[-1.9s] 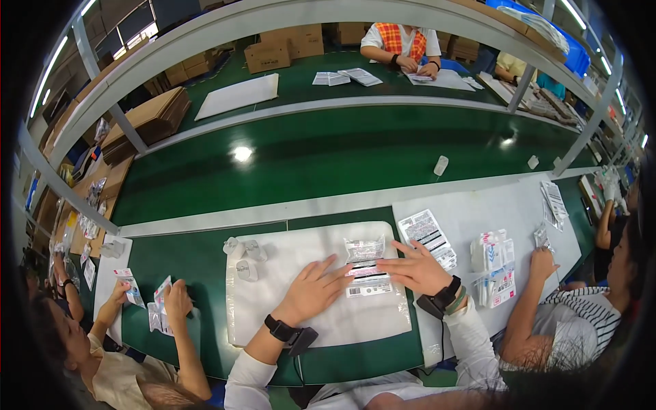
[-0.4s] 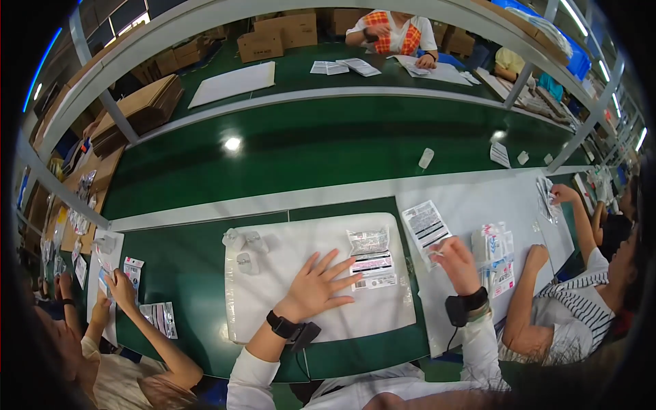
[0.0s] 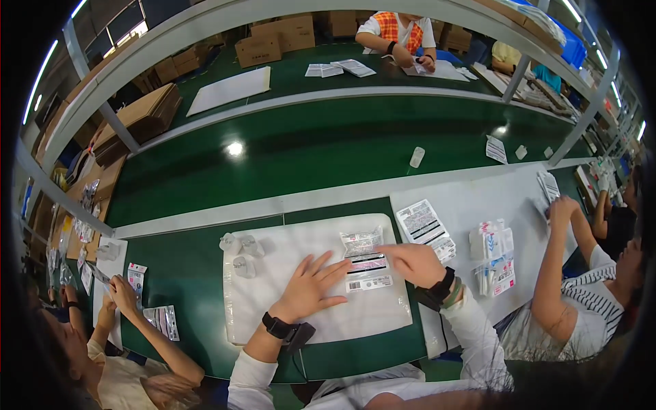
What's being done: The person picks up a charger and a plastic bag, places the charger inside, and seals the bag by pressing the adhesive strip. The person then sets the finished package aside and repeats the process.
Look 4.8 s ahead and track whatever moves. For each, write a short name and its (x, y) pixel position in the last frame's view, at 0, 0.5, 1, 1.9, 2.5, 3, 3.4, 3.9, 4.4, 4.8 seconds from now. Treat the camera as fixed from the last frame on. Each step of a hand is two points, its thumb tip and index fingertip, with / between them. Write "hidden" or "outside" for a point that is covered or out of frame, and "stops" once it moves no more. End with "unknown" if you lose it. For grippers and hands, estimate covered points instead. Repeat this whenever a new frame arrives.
printed plastic bag: (366, 260) (367, 255) (364, 252) (363, 256) (309, 147) stops
printed plastic bag: (422, 225) (422, 225) (422, 225) (422, 225) (423, 227) (371, 258) (365, 255) (365, 259) (367, 265) (364, 260)
left hand: (345, 299)/(351, 267) (345, 281)/(347, 267) (342, 277)/(343, 266) (332, 269)/(335, 265) (340, 275)/(343, 270) (330, 269)/(332, 262) (371, 280)/(371, 262) (352, 270)/(351, 262) (360, 280)/(359, 271) (359, 297)/(362, 290)
right hand: (401, 254)/(391, 244) (388, 284)/(381, 255) (385, 272)/(382, 251) (368, 236)/(364, 216) (421, 231)/(424, 209) (365, 250)/(368, 231) (365, 248)/(362, 232) (367, 248)/(358, 234) (361, 257)/(351, 252) (372, 281)/(343, 248)

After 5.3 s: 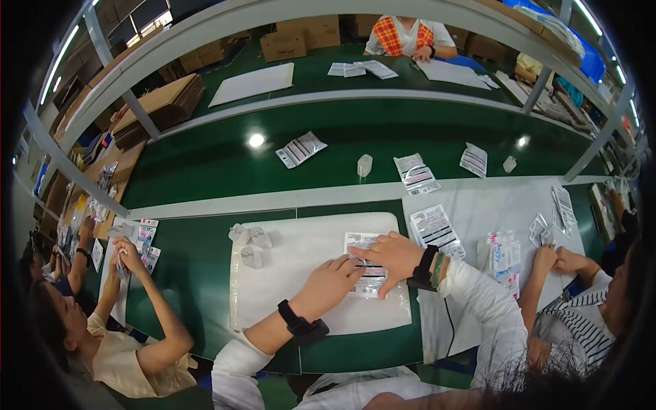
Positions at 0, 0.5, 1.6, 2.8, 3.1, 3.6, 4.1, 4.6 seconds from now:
printed plastic bag: (365, 264) (365, 263) (357, 264) (351, 259) (353, 261) (364, 258) (364, 262) (365, 267)
white charger: (365, 165) (365, 165) (330, 174) hidden hidden hidden hidden hidden
left hand: (351, 284)/(360, 272) (366, 270)/(368, 259) (345, 280)/(360, 266) (348, 276)/(356, 265) (347, 277)/(357, 267) (361, 261)/(362, 258) (353, 264)/(358, 255) (342, 290)/(354, 271)
right hand: (384, 298)/(352, 247) (385, 297)/(355, 246) (335, 176)/(334, 163) (357, 276)/(364, 258) (366, 277)/(370, 261) (376, 277)/(373, 260) (374, 279)/(369, 263) (383, 289)/(375, 270)

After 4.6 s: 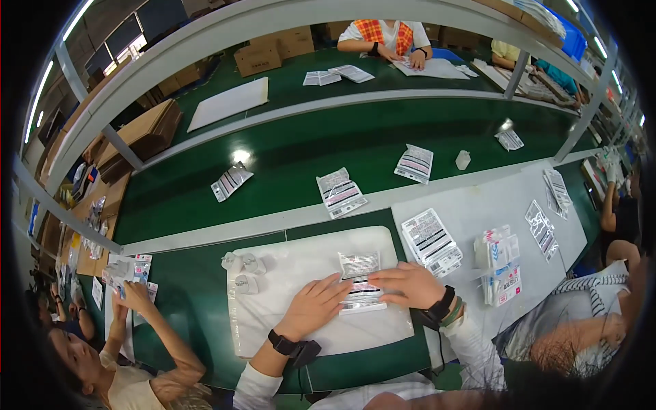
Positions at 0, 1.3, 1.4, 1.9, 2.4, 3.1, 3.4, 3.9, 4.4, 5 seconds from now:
left hand: (340, 306)/(350, 287) (339, 329)/(349, 303) (340, 330)/(351, 305) (342, 325)/(350, 304) (342, 321)/(350, 302) (343, 321)/(351, 293) (344, 315)/(350, 292) (348, 304)/(350, 293) (347, 301)/(348, 292) (345, 298)/(344, 291)
right hand: (382, 301)/(372, 283) (398, 294)/(386, 288) (396, 294)/(386, 286) (352, 316)/(355, 304) (381, 305)/(382, 300) (402, 285)/(382, 279) (397, 300)/(388, 283) (384, 299)/(380, 281) (388, 295)/(386, 282) (389, 289)/(385, 280)

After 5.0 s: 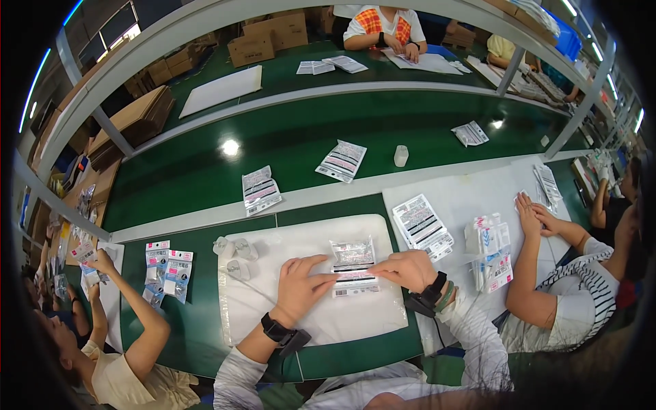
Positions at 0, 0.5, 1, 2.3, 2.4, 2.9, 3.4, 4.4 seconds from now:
printed plastic bag: (355, 266) (351, 272) (297, 144) stops
printed plastic bag: (420, 223) (420, 223) hidden (355, 274) (351, 275) (350, 267) (348, 275) (347, 276)
left hand: (332, 285)/(331, 277) (324, 277)/(324, 272) (325, 277)/(325, 273) (326, 271)/(325, 261) (352, 286)/(350, 268) (353, 287)/(350, 275) (350, 296)/(352, 288) (342, 285)/(345, 277)
right hand: (377, 276)/(373, 267) (363, 253)/(367, 232) (353, 174)/(359, 164) (346, 269)/(352, 256) (354, 264)/(351, 247) (366, 257)/(357, 243) (355, 268)/(338, 254) (357, 281)/(342, 250)

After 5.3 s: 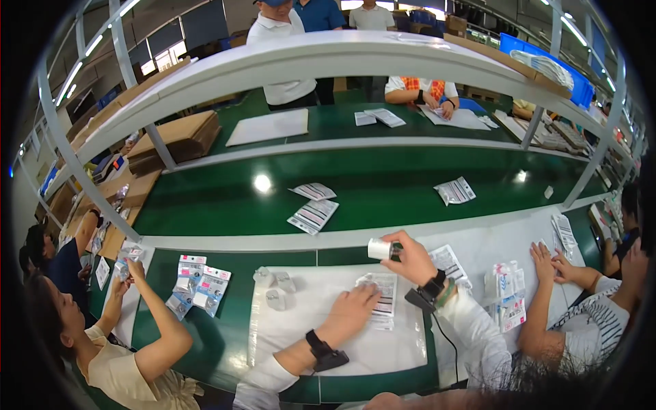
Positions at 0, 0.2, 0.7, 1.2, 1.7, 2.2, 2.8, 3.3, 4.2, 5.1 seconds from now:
printed plastic bag: (377, 301) (377, 302) (377, 295) (371, 290) (371, 290) (368, 287) (366, 289) (363, 292) (370, 298) (370, 299)
white charger: (380, 249) (394, 274) (383, 310) hidden hidden hidden hidden hidden hidden hidden
left hand: (365, 310)/(377, 292) (364, 313)/(376, 297) (372, 307)/(378, 299) (374, 306)/(383, 296) (373, 305)/(383, 295) (368, 294)/(375, 286) (362, 282)/(361, 279) (360, 289)/(359, 284) (347, 332)/(356, 306) (345, 331)/(356, 307)
right hand: (383, 261)/(386, 241) (395, 292)/(396, 270) (387, 333)/(384, 313) (378, 311)/(387, 287) (377, 307)/(390, 292) (382, 301)/(385, 290) (373, 302)/(371, 293) (372, 306)/(370, 298) (410, 306)/(383, 302) (413, 304)/(388, 301)

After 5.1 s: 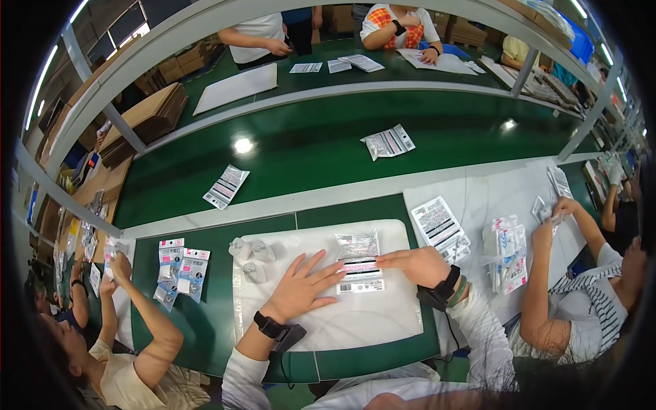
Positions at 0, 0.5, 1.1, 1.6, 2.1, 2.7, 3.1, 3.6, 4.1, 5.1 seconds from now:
printed plastic bag: (359, 262) (359, 260) (361, 258) (362, 259) (360, 262) (359, 262) (359, 262) (358, 259) (358, 257) (401, 147)
left hand: (336, 300)/(345, 273) (338, 303)/(345, 275) (340, 302)/(346, 276) (339, 300)/(348, 273) (337, 297)/(344, 268) (338, 290)/(342, 267) (338, 281)/(340, 264) (333, 279)/(337, 270) (327, 273)/(326, 269) (325, 274)/(327, 268)
right hand: (407, 265)/(379, 264) (362, 278)/(358, 273) (346, 292)/(350, 283) (446, 240)/(445, 244) (397, 263)/(374, 256) (387, 277)/(373, 257) (378, 277)/(373, 255) (388, 270)/(376, 263) (367, 251)/(367, 228) (452, 195)/(448, 184)

